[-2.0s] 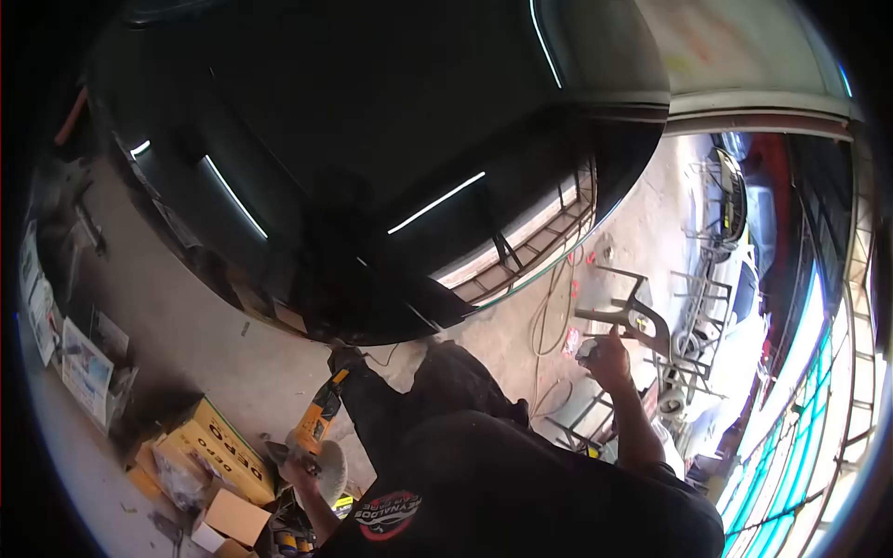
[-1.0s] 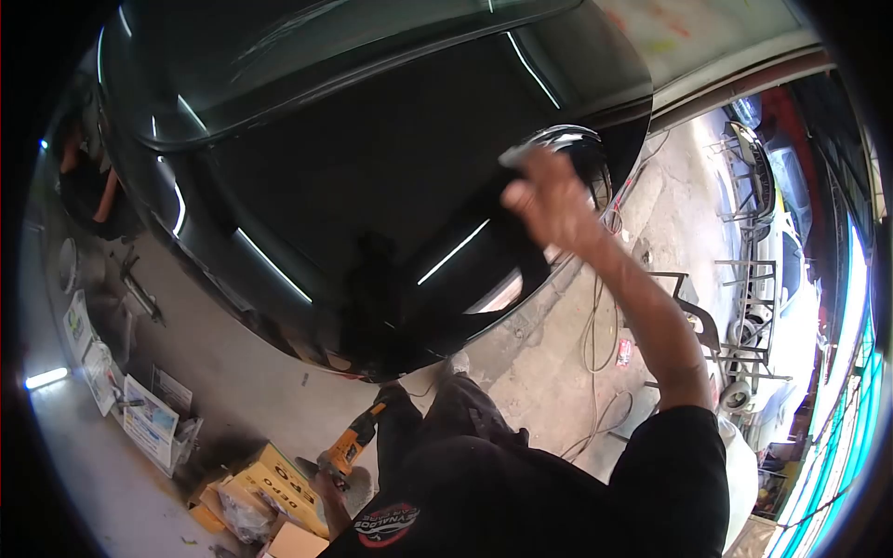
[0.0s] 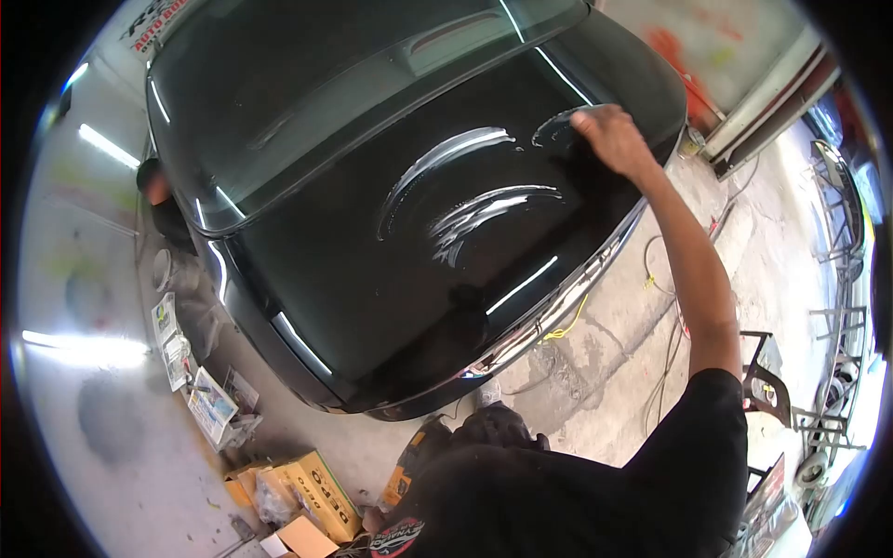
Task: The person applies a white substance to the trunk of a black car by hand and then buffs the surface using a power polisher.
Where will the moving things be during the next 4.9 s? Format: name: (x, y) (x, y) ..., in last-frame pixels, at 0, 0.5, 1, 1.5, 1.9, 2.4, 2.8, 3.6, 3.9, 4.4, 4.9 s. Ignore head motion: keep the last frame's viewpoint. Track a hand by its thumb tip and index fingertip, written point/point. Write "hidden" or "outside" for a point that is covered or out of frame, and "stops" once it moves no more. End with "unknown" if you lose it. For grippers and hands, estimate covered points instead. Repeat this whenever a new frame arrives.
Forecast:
yellow power polisher with white pad: (398, 484) (394, 485) (385, 490) (340, 477) (305, 469) (293, 482) (285, 532) (432, 530) (451, 518) (328, 496) (295, 467)
left hand: (389, 511)/(381, 511) (374, 500)/(377, 505) (367, 502)/(370, 502) (320, 493)/(317, 497) (287, 471)/(287, 475) (268, 489)/(262, 488) (260, 552)/(251, 552) outside outside (244, 507)/(233, 490) (208, 458)/(202, 442)
right hand: (571, 118)/(583, 116) (378, 326)/(365, 246) (351, 387)/(331, 316) (378, 350)/(426, 287) (374, 364)/(434, 318) (373, 388)/(421, 334) (342, 429)/(363, 380) (467, 434)/(474, 403) outside/(517, 495) (418, 556)/(447, 494) (390, 540)/(405, 474)

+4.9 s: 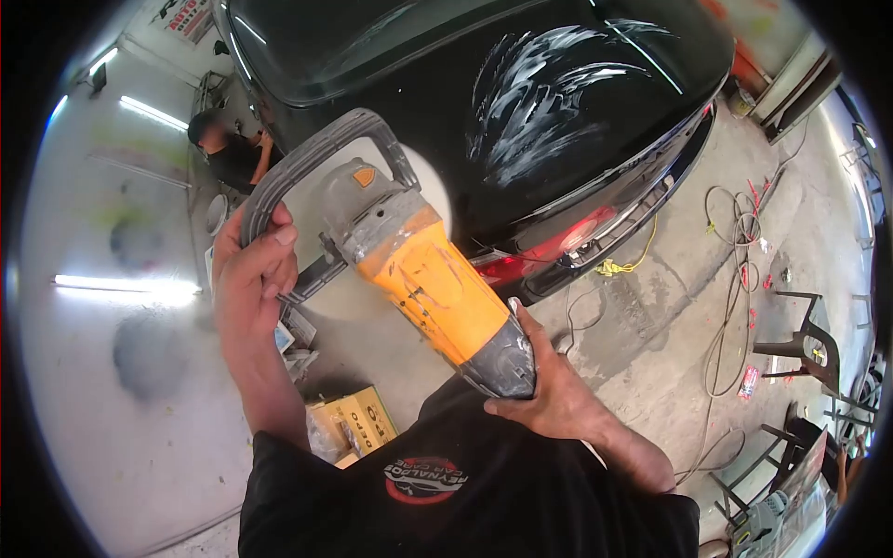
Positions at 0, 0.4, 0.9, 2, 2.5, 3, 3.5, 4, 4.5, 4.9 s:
yellow power polisher with white pad: (403, 255) (520, 244) (661, 202) (569, 234) (714, 151) (749, 107) (709, 49) (663, 5) (695, 13) (692, 7)
left hand: (286, 228)/(283, 215) (414, 173)/(402, 161) (615, 101)/(592, 91) (457, 158)/(444, 171) (677, 65)/(660, 63) (706, 41)/(687, 38) outside outside outside outside
right hand: (493, 401)/(524, 300) (574, 407)/(591, 308) (661, 369)/(677, 284) (623, 391)/(631, 293) (728, 308)/(738, 239) (802, 232)/(797, 190) (780, 146)/(777, 117) (738, 78)/(733, 59) (758, 80)/(751, 60) (757, 73)/(750, 55)

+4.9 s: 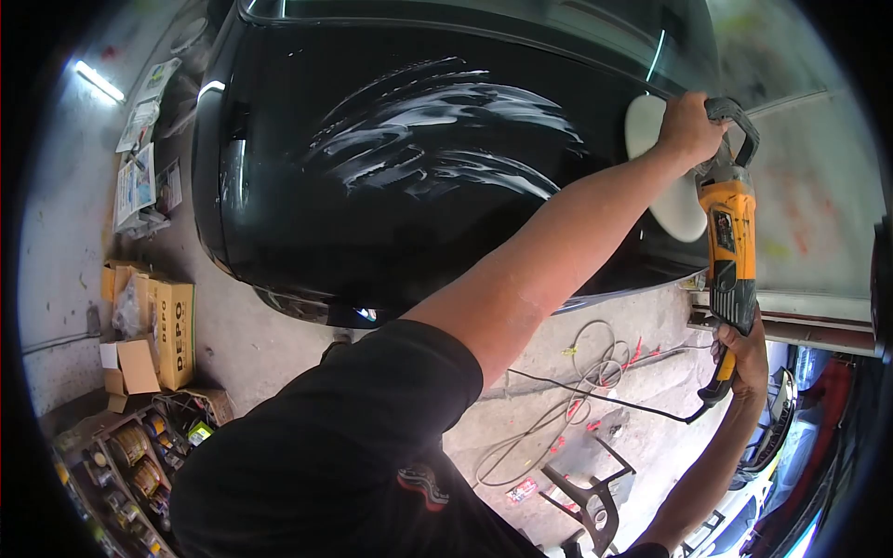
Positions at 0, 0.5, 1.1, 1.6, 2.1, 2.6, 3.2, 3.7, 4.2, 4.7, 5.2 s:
yellow power polisher with white pad: (724, 201) (701, 165) (559, 101) (263, 109) (126, 179) (258, 334) (488, 351) (168, 409) (133, 334) (139, 247) (290, 486)
left hand: (726, 127)/(712, 116) (682, 75)/(667, 67) outside/(468, 6) (190, 59)/(204, 60) (94, 164)/(104, 162) (133, 235)/(149, 227) (285, 273)/(308, 261) (92, 362)/(122, 345) (65, 267)/(85, 247) (89, 210)/(102, 198) (194, 474)/(204, 453)
right hand: (717, 328)/(733, 295) (708, 326)/(734, 279) (626, 365)/(696, 253) (414, 472)/(591, 233) (275, 440)/(325, 176) outside/(626, 410) (604, 520)/(688, 381) outside/(494, 546) outside/(470, 529) (291, 514)/(371, 358) outside/(532, 518)

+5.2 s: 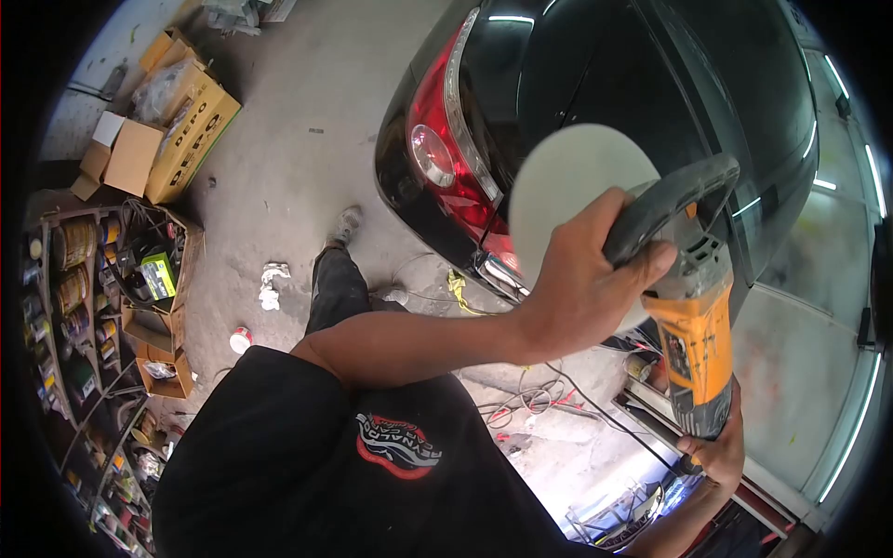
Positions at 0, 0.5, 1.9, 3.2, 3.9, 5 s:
yellow power polisher with white pad: (685, 297) (705, 236) (664, 279) (679, 351) (616, 366) (659, 402)
left hand: (673, 255)/(639, 242) (691, 153)/(668, 154) (648, 225)/(606, 214) (670, 319)/(651, 290) (530, 366)/(511, 335) (659, 392)/(637, 368)
right hand: (681, 449)/(716, 363) (699, 408)/(731, 327) (653, 431)/(691, 342) (657, 486)/(702, 409) (623, 481)/(675, 415) (604, 496)/(656, 440)

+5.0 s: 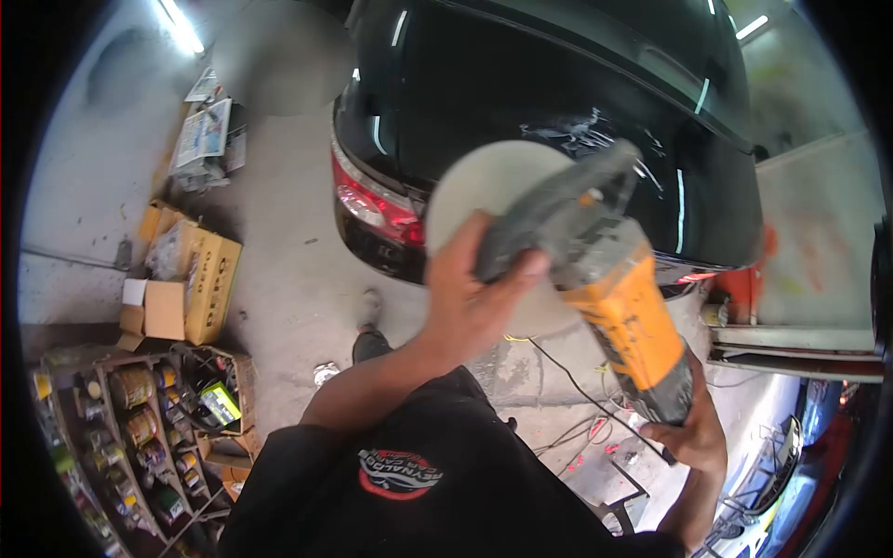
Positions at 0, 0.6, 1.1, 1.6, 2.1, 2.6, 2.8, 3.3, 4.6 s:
yellow power polisher with white pad: (608, 283) (705, 279) (680, 269) (522, 240) (539, 275) (695, 381) (715, 394) (685, 271) (738, 284)
left hand: (541, 252)/(515, 247) (700, 219)/(685, 214) (661, 172)/(637, 162) (454, 134)/(438, 121) (491, 206)/(478, 186) (722, 343)/(709, 329) (744, 347)/(734, 331) (680, 178)/(666, 160) (746, 213)/(739, 197)
right hand: (637, 435)/(676, 344) (693, 430)/(723, 373) (671, 472)/(723, 381) (561, 440)/(614, 344) (571, 429)/(612, 353) (646, 498)/(689, 452) (664, 501)/(705, 461) (669, 435)/(713, 371) (704, 394)/(721, 352)

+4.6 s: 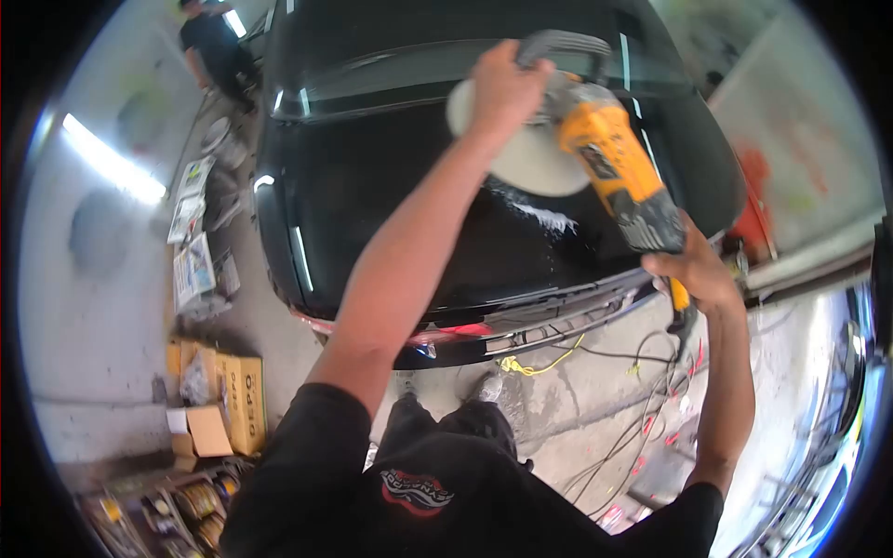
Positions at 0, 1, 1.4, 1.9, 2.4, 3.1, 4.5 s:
yellow power polisher with white pad: (593, 130) (647, 133) (558, 131) (326, 179) (515, 190) (459, 190) (666, 300)
left hand: (544, 66)/(532, 61) (619, 76)/(606, 78) (503, 70)/(492, 69) (254, 146)/(254, 142) (451, 124)/(436, 118) (392, 138)/(389, 132) (664, 227)/(646, 215)
right hand: (645, 265)/(653, 213) (704, 251)/(715, 212) (649, 283)/(669, 219) (419, 283)/(438, 201) (568, 341)/(598, 265) (517, 354)/(551, 270) (621, 425)/(665, 377)

